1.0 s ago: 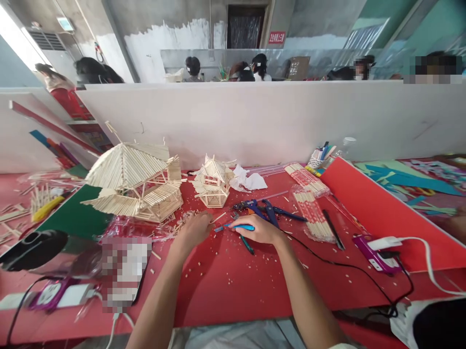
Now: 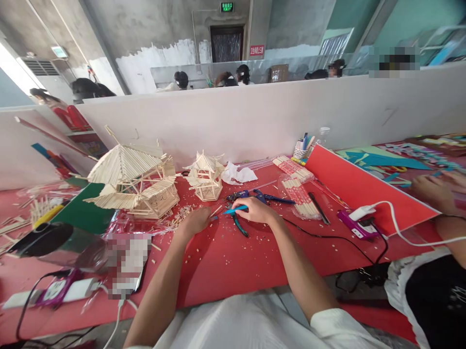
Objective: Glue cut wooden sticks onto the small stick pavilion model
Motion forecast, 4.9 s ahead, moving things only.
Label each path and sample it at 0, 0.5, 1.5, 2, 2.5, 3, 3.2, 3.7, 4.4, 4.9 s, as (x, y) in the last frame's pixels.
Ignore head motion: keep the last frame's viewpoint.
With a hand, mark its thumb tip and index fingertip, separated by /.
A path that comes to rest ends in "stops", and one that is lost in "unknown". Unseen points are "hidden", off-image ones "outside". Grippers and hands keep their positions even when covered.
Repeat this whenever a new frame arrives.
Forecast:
long wooden stick: (211, 215) (213, 210) (217, 205) (218, 204) (220, 205) (220, 205) (217, 204) (218, 205) (217, 205) (208, 204)
left hand: (212, 217)/(210, 219) (212, 213)/(211, 213) (216, 208)/(216, 208) (214, 207)/(217, 207) (219, 209)/(222, 208) (219, 208)/(220, 206) (216, 208)/(217, 206) (214, 209)/(215, 207) (212, 209)/(214, 206) (208, 207)/(208, 205)
right hand: (237, 211)/(231, 211) (236, 212)/(228, 210) (232, 209)/(223, 206) (232, 209)/(223, 205) (229, 211)/(220, 207) (229, 210)/(226, 209) (231, 207)/(226, 204) (231, 200)/(225, 195) (237, 193)/(236, 211) (230, 192)/(231, 197)

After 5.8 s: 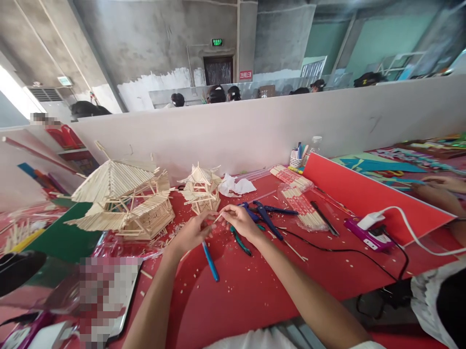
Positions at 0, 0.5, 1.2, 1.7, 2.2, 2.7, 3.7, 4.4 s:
long wooden stick: (211, 226) (206, 236) stops
dark blue long-handled cutters: (269, 214) (269, 214) (269, 214) (247, 219) (235, 226) (235, 232) (227, 233) (228, 234)
left hand: (214, 227)/(219, 216) (213, 230)/(220, 224) (213, 229)/(220, 223) (210, 223)/(217, 214) (213, 224)/(220, 215) (218, 230)/(227, 222) stops
right hand: (220, 213)/(221, 216) (244, 205)/(244, 199) (269, 218)/(265, 203) (247, 218)/(239, 209) (238, 224)/(227, 219) (235, 229)/(223, 223) (236, 229)/(224, 225) (235, 230)/(227, 230)

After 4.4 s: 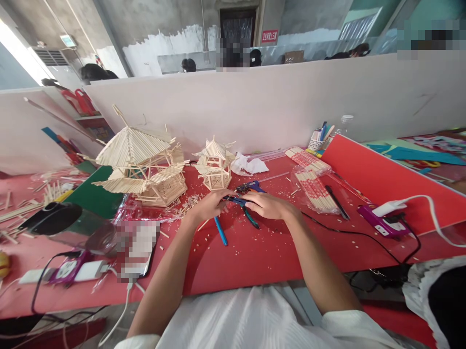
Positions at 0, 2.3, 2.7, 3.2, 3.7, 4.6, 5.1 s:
dark blue long-handled cutters: (245, 203) (245, 201) (244, 201) (245, 199) (247, 198) (242, 185) (240, 178)
left hand: (225, 204)/(239, 195) (181, 212)/(182, 206) (180, 209)/(180, 205) (205, 192)/(207, 192) (226, 203)/(234, 190) (224, 199)/(236, 192) (222, 195)/(230, 189)
right hand: (245, 204)/(237, 204) (245, 202)/(240, 201) (245, 203)/(239, 202) (246, 202)/(239, 202) (245, 201)/(239, 202) (241, 193)/(240, 199) (237, 189)/(236, 193)

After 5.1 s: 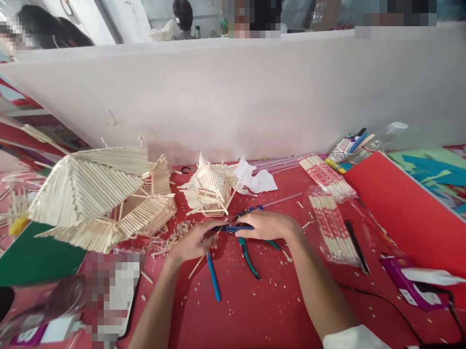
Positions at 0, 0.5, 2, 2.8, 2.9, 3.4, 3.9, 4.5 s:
long wooden stick: (212, 242) (210, 243) (201, 259) (193, 250) stops
dark blue long-handled cutters: (241, 228) (240, 231) (240, 233) (250, 232) (260, 229) (291, 220) (299, 230) (299, 224)
left hand: (217, 236)/(228, 225) (217, 235)/(229, 224) (211, 243)/(230, 233) (207, 240)/(220, 232) (202, 239)/(217, 230) (209, 235)/(217, 231) (211, 233)/(214, 232) (205, 227)/(211, 226)
right hand: (236, 235)/(235, 231) (235, 234)/(236, 233) (232, 245)/(240, 238) (246, 244)/(258, 237) (258, 240)/(265, 231) (289, 226)/(298, 219) (278, 223)/(283, 214) (259, 222)/(266, 218)

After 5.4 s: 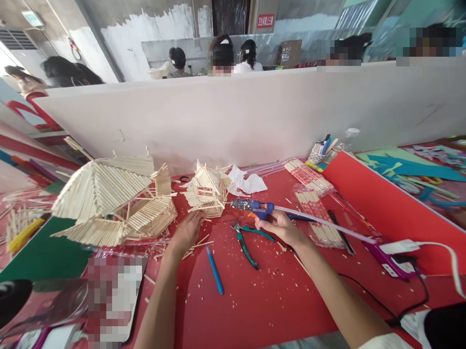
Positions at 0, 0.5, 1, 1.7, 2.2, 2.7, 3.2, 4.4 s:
blue hot glue gun: (255, 207) (236, 215) (232, 214) (233, 214) (232, 208) stops
short cut wooden stick: (203, 214) (205, 213) (205, 212) (206, 213) (206, 212) (206, 214) (207, 215) (211, 233)
left hand: (201, 219)/(206, 220) (202, 221)/(208, 219) (205, 223)/(210, 219) (201, 223)/(207, 220) (200, 224)/(206, 222) (201, 226)/(207, 223) (198, 229)/(207, 222) (206, 232)/(210, 236)
right hand: (257, 221)/(255, 220) (229, 217)/(238, 221) (224, 215)/(235, 219) (226, 216)/(234, 222) (227, 211)/(236, 217) (225, 208)/(230, 213) (223, 212)/(231, 218) (224, 212)/(229, 219)

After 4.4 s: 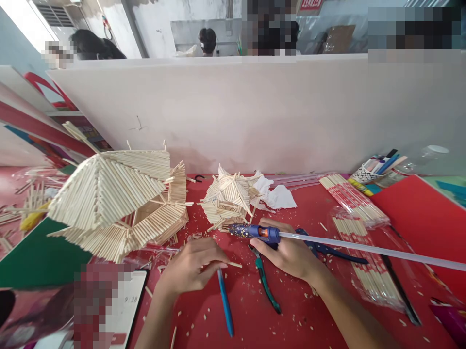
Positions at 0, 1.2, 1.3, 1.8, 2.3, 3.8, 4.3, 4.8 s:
short cut wooden stick: (230, 263) (222, 224) (221, 224) (221, 222) (221, 223) (219, 226) (210, 227) (220, 224)
left hand: (223, 260)/(228, 267) (209, 235)/(218, 231) (209, 235)/(218, 231) (207, 234)/(216, 231) (204, 234)/(217, 229) (207, 232)/(215, 229) (198, 233)/(208, 226) (206, 234)/(216, 227)
right hand: (250, 239)/(253, 247) (252, 235)/(259, 244) (253, 234)/(260, 242) (253, 233)/(259, 240) (254, 232)/(254, 237) (247, 242)/(246, 240) (247, 243)/(245, 240) (252, 237)/(258, 245)

